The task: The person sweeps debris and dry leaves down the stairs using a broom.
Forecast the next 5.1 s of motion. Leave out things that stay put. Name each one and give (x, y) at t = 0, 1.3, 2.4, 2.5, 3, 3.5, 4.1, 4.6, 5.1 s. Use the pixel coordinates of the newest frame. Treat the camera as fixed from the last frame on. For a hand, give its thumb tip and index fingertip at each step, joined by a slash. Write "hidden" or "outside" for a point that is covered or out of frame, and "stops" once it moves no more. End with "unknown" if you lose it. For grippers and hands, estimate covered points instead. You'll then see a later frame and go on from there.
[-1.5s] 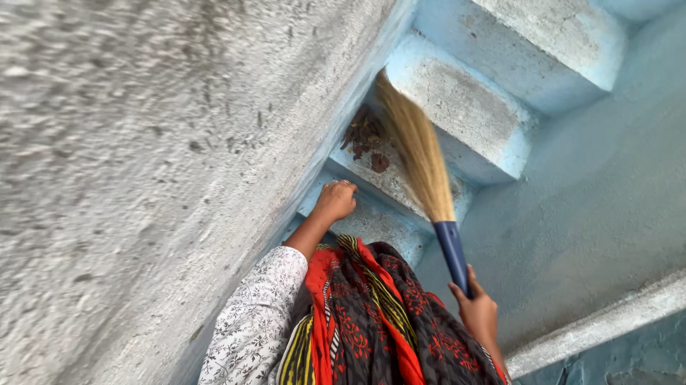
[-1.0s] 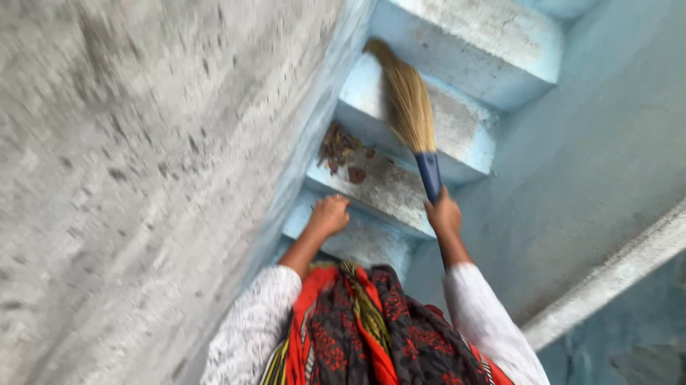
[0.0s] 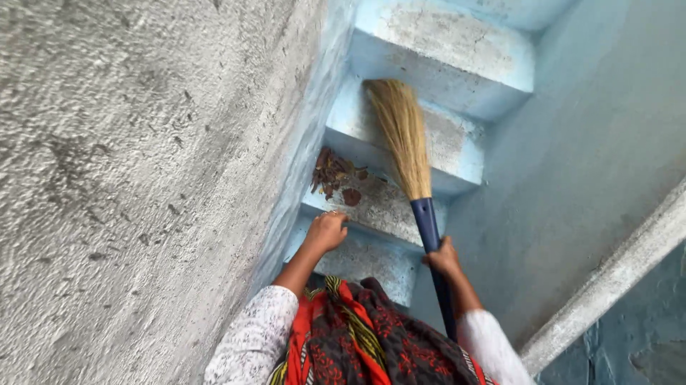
grass broom with blue handle: (420, 200) (391, 184) (393, 191) (407, 191) (411, 184) (406, 194) (415, 201) (421, 228) (414, 243)
right hand: (422, 255)/(442, 236) (395, 228)/(409, 200) (402, 232)/(414, 202) (415, 241)/(431, 215) (418, 234)/(433, 208) (414, 242)/(427, 218) (425, 253)/(438, 228) (434, 282)/(444, 256) (428, 294)/(438, 269)

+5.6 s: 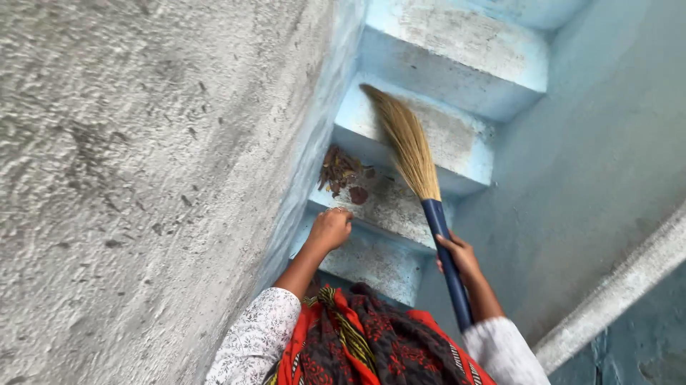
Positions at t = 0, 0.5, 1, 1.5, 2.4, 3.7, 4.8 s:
grass broom with blue handle: (431, 201) (426, 189) (432, 168) (444, 168) (445, 188) (416, 221) (390, 217)
right hand: (438, 235)/(447, 227) (434, 225)/(443, 213) (436, 213)/(453, 192) (450, 208)/(466, 190) (450, 228)/(463, 214) (416, 263)/(435, 252) (394, 256)/(410, 242)

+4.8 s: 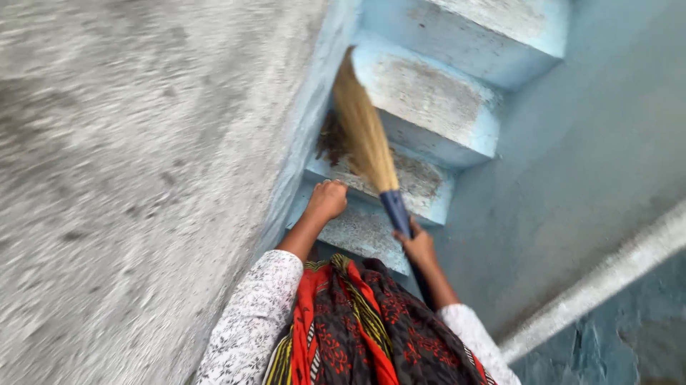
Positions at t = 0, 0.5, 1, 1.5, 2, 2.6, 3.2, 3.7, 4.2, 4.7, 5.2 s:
grass broom with blue handle: (389, 192) (455, 244) (478, 222) (504, 202) (496, 204) (482, 212) (495, 215) (444, 206) (455, 204) (427, 180) (405, 190)
left hand: (341, 195)/(343, 191) (383, 203)/(388, 201) (381, 205)/(388, 200) (392, 208)/(396, 202) (402, 196)/(407, 192) (404, 194)/(409, 191) (397, 200)/(402, 194) (386, 198)/(393, 191) (370, 200)/(376, 194) (365, 201)/(370, 195) (351, 207)/(355, 199)
right hand: (392, 233)/(409, 218) (446, 295)/(470, 280) (451, 261)/(472, 250) (476, 255)/(496, 233) (479, 252)/(497, 227) (465, 268)/(490, 241) (467, 261)/(498, 246) (434, 265)/(454, 243) (437, 246)/(441, 248) (418, 239)/(435, 222) (416, 246)/(429, 211)

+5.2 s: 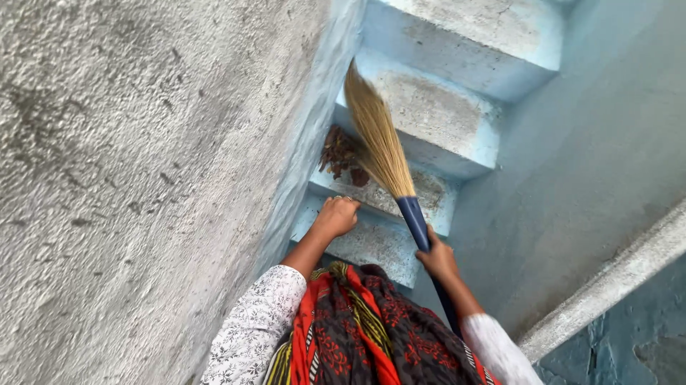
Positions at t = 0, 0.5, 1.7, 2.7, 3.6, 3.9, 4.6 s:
grass broom with blue handle: (405, 198) (417, 184) (496, 240) (475, 241) (480, 215) (449, 221) (419, 212)
left hand: (352, 213)/(356, 206) (348, 216)/(353, 210) (367, 212)/(373, 208) (367, 210)/(372, 204) (365, 214)/(370, 209) (365, 213)/(370, 209) (365, 209)/(370, 204)
right hand: (417, 253)/(429, 218) (419, 243)/(437, 217) (465, 303)/(498, 274) (447, 295)/(483, 276) (457, 262)/(479, 251) (436, 283)/(453, 261) (421, 280)/(433, 254)

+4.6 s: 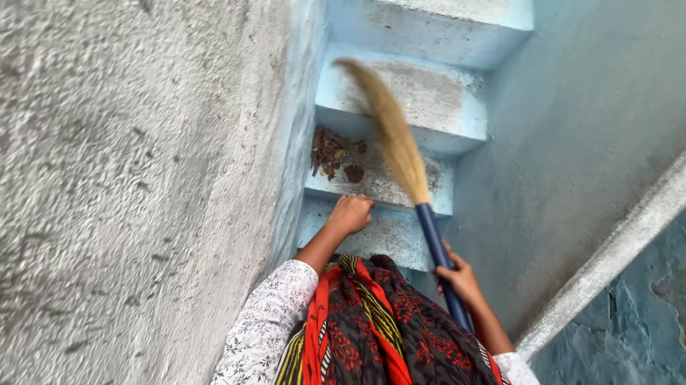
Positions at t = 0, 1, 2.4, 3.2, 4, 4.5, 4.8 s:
grass broom with blue handle: (421, 204) (449, 233) (447, 211) (430, 181) (467, 200) (467, 213) (508, 203)
left hand: (367, 213)/(371, 206) (374, 215)/(377, 210) (381, 228)/(385, 221) (361, 237)/(364, 227) (361, 218)/(365, 211) (384, 214)/(389, 207) (396, 221)/(402, 210)
right hand: (437, 271)/(444, 243) (453, 308)/(474, 282) (449, 269)/(457, 253) (448, 241)/(453, 214) (478, 265)/(488, 239) (474, 275)/(486, 246) (499, 260)/(519, 236)

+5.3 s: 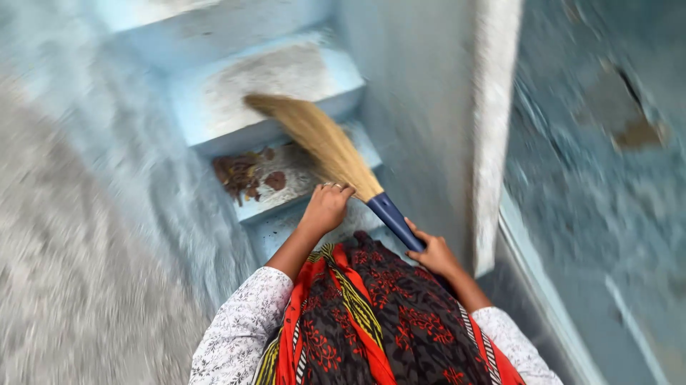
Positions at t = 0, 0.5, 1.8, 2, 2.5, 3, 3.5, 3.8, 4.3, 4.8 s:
grass broom with blue handle: (376, 198) (335, 217) (347, 234) (348, 231) (353, 222) (364, 218) (352, 211) (339, 207) (366, 235) (417, 263)
left hand: (341, 200)/(352, 189) (358, 232)/(366, 209) (363, 258)/(368, 245) (363, 254)/(370, 243) (370, 234)/(378, 227) (380, 230)/(387, 225) (371, 222)/(376, 219) (362, 212)/(365, 211) (388, 249)/(391, 245) (385, 313)/(386, 294)
right hand: (408, 255)/(411, 226) (382, 244)/(375, 222) (386, 267)/(406, 256) (388, 266)/(406, 257) (396, 251)/(411, 239) (409, 247)/(419, 235) (399, 240)/(404, 226) (388, 230)/(388, 215) (405, 273)/(407, 258) (444, 310)/(448, 300)

